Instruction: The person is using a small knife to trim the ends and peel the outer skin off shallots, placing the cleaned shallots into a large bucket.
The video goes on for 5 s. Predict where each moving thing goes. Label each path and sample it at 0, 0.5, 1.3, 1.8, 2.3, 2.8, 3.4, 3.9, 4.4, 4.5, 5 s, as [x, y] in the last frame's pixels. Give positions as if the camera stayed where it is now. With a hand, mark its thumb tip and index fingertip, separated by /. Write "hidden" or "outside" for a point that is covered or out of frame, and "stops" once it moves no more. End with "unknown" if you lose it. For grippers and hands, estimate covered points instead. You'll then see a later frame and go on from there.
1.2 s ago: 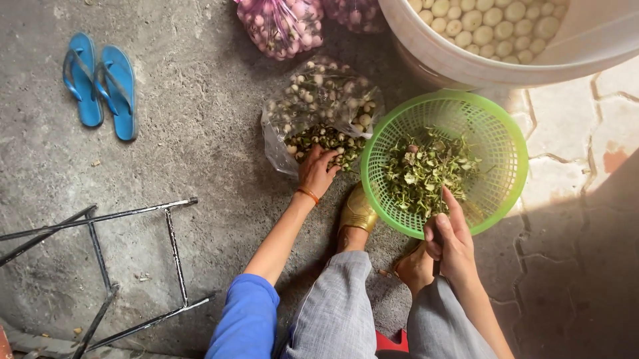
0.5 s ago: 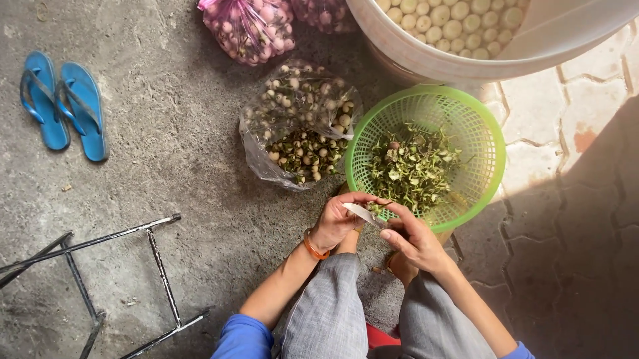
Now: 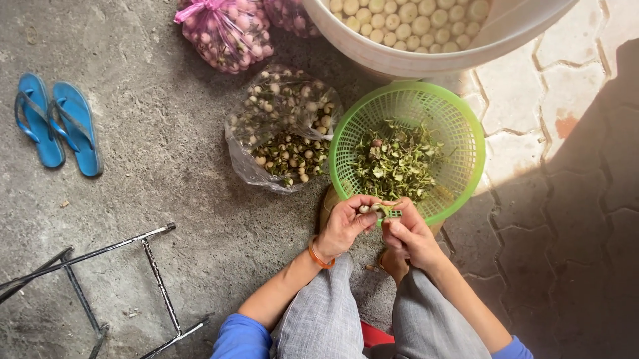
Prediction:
small black-handled knife: [389, 219] [413, 201] [402, 204] [397, 214] [388, 212] [387, 202] [392, 226] [380, 212] [413, 208] [404, 218] [404, 219]
small white shallot: [367, 208] [391, 198] hidden hidden hidden hidden hidden hidden hidden hidden hidden
handful of small white shallots: hidden hidden hidden hidden hidden hidden [367, 181] [356, 204] [381, 206] [377, 199] [365, 202]
left hand: [379, 213]/[384, 203] [387, 199]/[395, 191] [343, 183]/[344, 176] [308, 166]/[307, 154] [306, 167]/[306, 159] [297, 167]/[298, 158] [362, 182]/[369, 172] [377, 205]/[378, 196] [378, 205]/[386, 197] [373, 201]/[381, 196] [376, 206]/[377, 194]
right hand: [392, 223]/[387, 207] [420, 200]/[403, 194] [404, 195]/[406, 180] [397, 195]/[400, 170] [384, 200]/[385, 175] [383, 203]/[387, 174] [391, 214]/[385, 182] [388, 226]/[384, 197] [416, 216]/[404, 201] [407, 223]/[394, 196] [403, 220]/[400, 182]

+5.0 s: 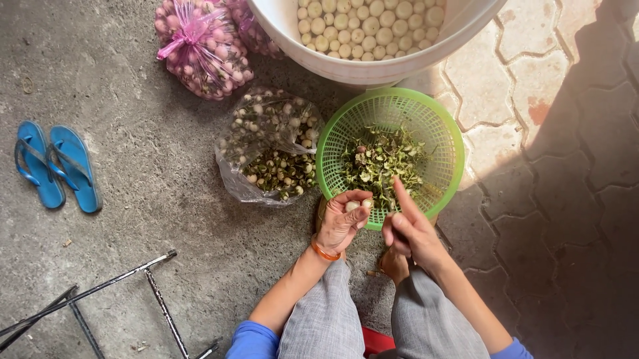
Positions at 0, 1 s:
left hand: [369, 208]/[369, 197] [356, 196]/[363, 189]

